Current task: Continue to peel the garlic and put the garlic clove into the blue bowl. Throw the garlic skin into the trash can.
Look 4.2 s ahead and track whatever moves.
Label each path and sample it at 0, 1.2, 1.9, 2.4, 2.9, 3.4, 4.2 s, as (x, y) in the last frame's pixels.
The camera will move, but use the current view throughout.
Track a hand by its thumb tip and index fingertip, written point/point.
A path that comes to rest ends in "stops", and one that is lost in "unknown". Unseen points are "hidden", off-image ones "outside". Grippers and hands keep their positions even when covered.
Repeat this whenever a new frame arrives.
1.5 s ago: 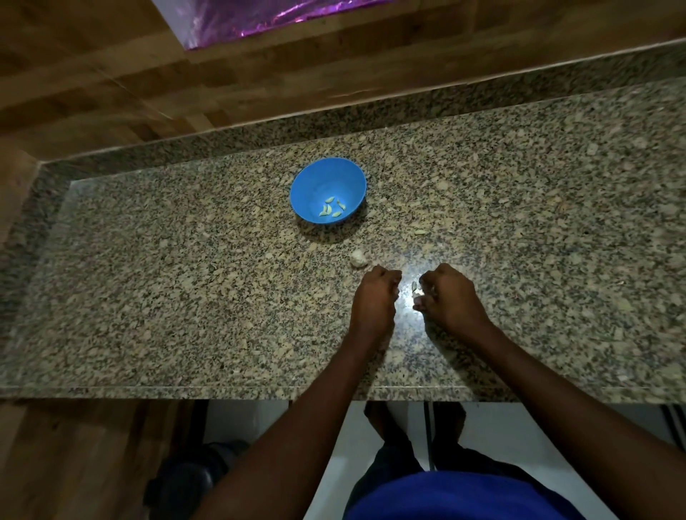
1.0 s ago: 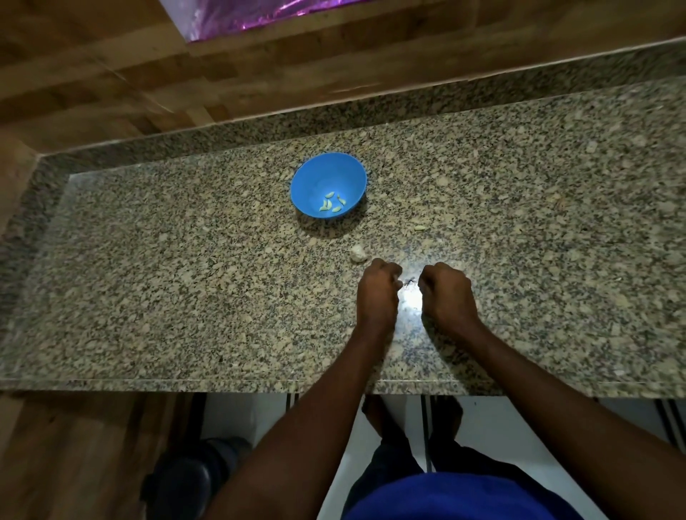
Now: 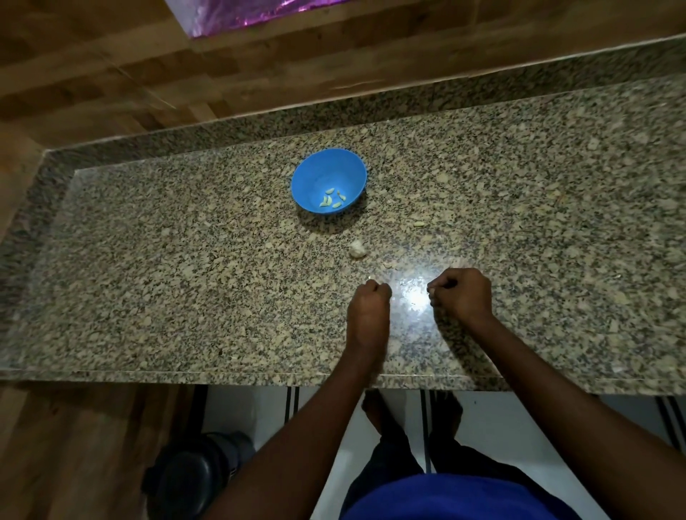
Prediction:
bunch of garlic skins: hidden (276, 360) outside outside (183, 492) hidden hidden
left hand: (376, 310)/(383, 308) (271, 365)/(270, 360) outside outside (185, 491)/(187, 499) (187, 489)/(193, 483) (59, 515)/(66, 505)
right hand: (437, 295)/(429, 294) (287, 357)/(290, 353) outside (144, 516)/(144, 511) (187, 479)/(199, 457) (163, 479)/(174, 480) (86, 480)/(89, 486)

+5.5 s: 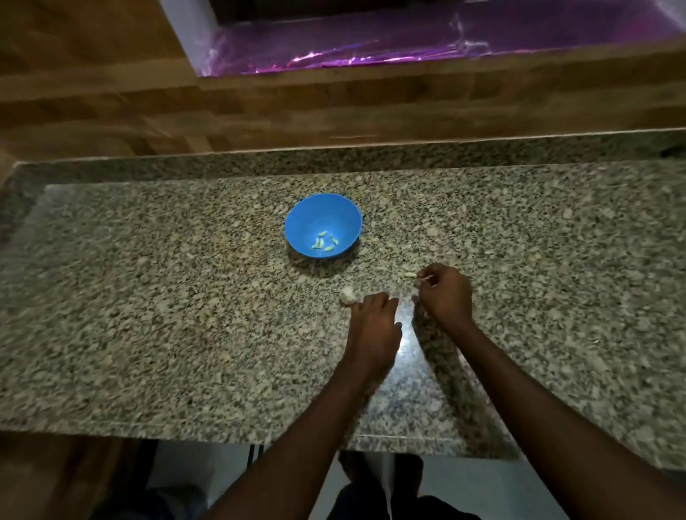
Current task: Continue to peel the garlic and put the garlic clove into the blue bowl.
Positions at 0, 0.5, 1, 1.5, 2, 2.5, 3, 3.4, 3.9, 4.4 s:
peeled garlic clove: (412, 276) (370, 245) (329, 238) hidden hidden hidden hidden hidden hidden hidden
small garlic clove: hidden hidden hidden hidden (383, 319) (403, 307) hidden hidden hidden (417, 304)
left hand: (399, 326)/(393, 308) (345, 326)/(353, 316) (363, 313)/(363, 297) (372, 309)/(374, 317) (375, 321)/(376, 314) (399, 311)/(403, 312) (386, 330)/(391, 315) (390, 329)/(388, 304) (391, 333)/(391, 311) (415, 305)/(413, 302)
right hand: (420, 285)/(417, 281) (371, 246)/(373, 248) (376, 259)/(375, 263) (391, 319)/(385, 322) (396, 325)/(390, 326) (404, 312)/(405, 312) (428, 301)/(424, 307) (425, 307)/(427, 300) (428, 318)/(425, 312) (418, 306)/(424, 307)

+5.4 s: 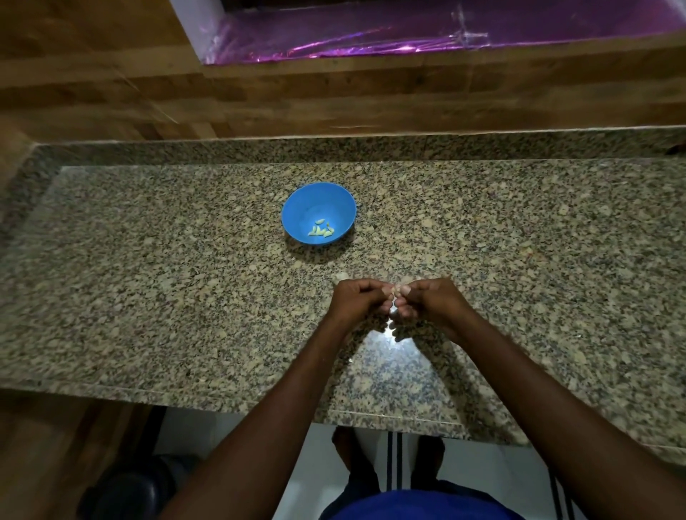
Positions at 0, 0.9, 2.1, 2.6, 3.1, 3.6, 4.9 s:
garlic bulb: (341, 279) (341, 279) (335, 278) (338, 276) (343, 275) (324, 275) (325, 280)
small garlic clove: (394, 289) (393, 315) hidden hidden hidden hidden (392, 316)
garlic clove with skin: hidden hidden hidden hidden (349, 277) (376, 289) hidden
left hand: (388, 293)/(389, 291) (367, 312)/(378, 314) (331, 283)/(331, 272) (333, 277)/(333, 267) (333, 276)/(336, 266) (319, 280)/(319, 260) (380, 306)/(374, 270)
right hand: (401, 291)/(399, 298) (399, 310)/(395, 313) (343, 279)/(345, 276) (344, 279)/(341, 277) (353, 277)/(349, 275) (376, 290)/(379, 292) (401, 301)/(402, 300)

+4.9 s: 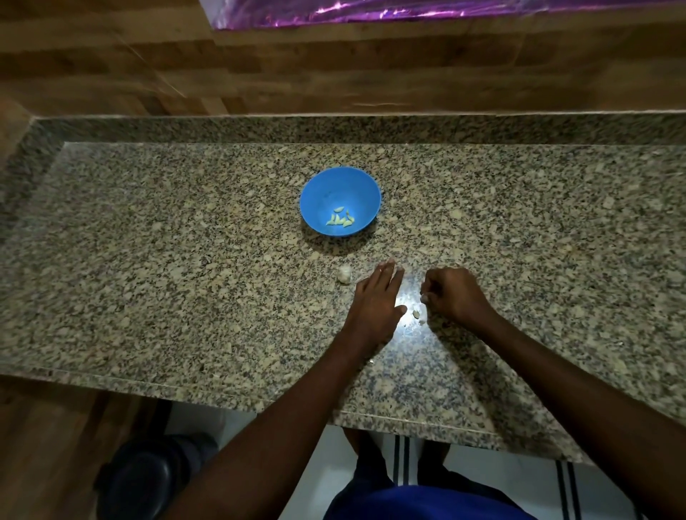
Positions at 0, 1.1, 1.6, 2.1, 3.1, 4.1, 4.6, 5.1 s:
garlic clove with skin: hidden hidden hidden (424, 286) (427, 282) (422, 295) (411, 295) (415, 295)
left hand: (404, 303)/(398, 265) (403, 305)/(397, 267) (404, 304)/(398, 266) (416, 289)/(420, 286) (420, 286)/(421, 285) (416, 293)/(418, 290) (403, 295)/(406, 294) (410, 298)/(414, 291)
right hand: (427, 299)/(428, 299) (432, 289)/(427, 295) (429, 295)/(431, 297) (430, 289)/(429, 290) (437, 286)/(443, 300) (424, 303)/(422, 300) (421, 298)/(414, 306) (426, 306)/(428, 314)

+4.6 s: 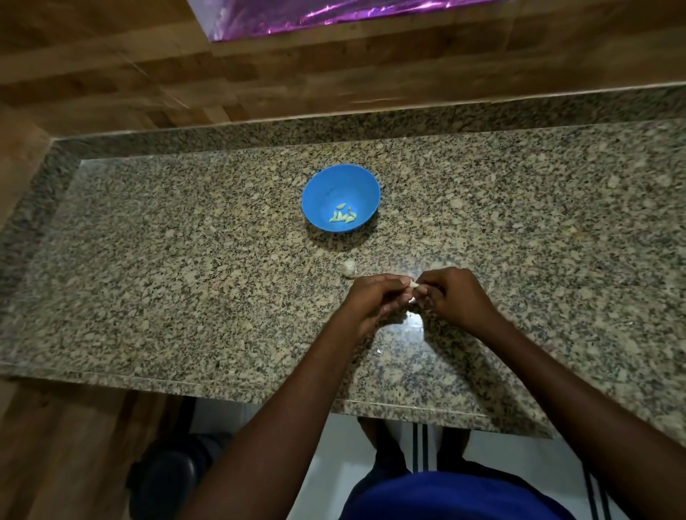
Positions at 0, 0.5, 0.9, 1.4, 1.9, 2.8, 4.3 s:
garlic clove with skin: (414, 284) (417, 285) (414, 282) (416, 281) (422, 277) (424, 272) (425, 285)
left hand: (405, 285)/(409, 284) (413, 287)/(416, 281) (411, 285)/(415, 278) (415, 285)/(414, 281) (414, 283)/(413, 280) (418, 275)/(418, 278) (416, 284)/(418, 280)
right hand: (424, 287)/(417, 295) (429, 294)/(431, 303) (426, 287)/(429, 295) (424, 278)/(422, 289) (428, 269)/(425, 290) (430, 265)/(431, 281) (436, 287)/(431, 295)

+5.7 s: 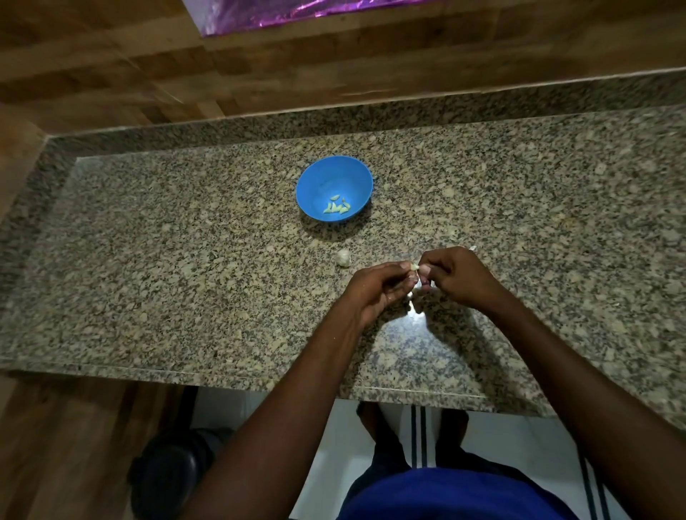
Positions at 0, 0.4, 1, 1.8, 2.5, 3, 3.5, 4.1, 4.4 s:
left hand: (406, 273)/(411, 269) (409, 262)/(412, 258) (414, 265)/(416, 260) (412, 257)/(412, 256) (413, 262)/(418, 258) (415, 265)/(419, 263) (418, 271)/(421, 266) (416, 279)/(419, 270) (421, 276)/(421, 269)
right hand: (425, 268)/(426, 282) (426, 257)/(421, 275) (428, 256)/(429, 277) (432, 254)/(424, 273) (425, 265)/(422, 276) (432, 267)/(427, 284) (438, 269)/(428, 283) (435, 277)/(429, 281) (427, 272)/(432, 285)

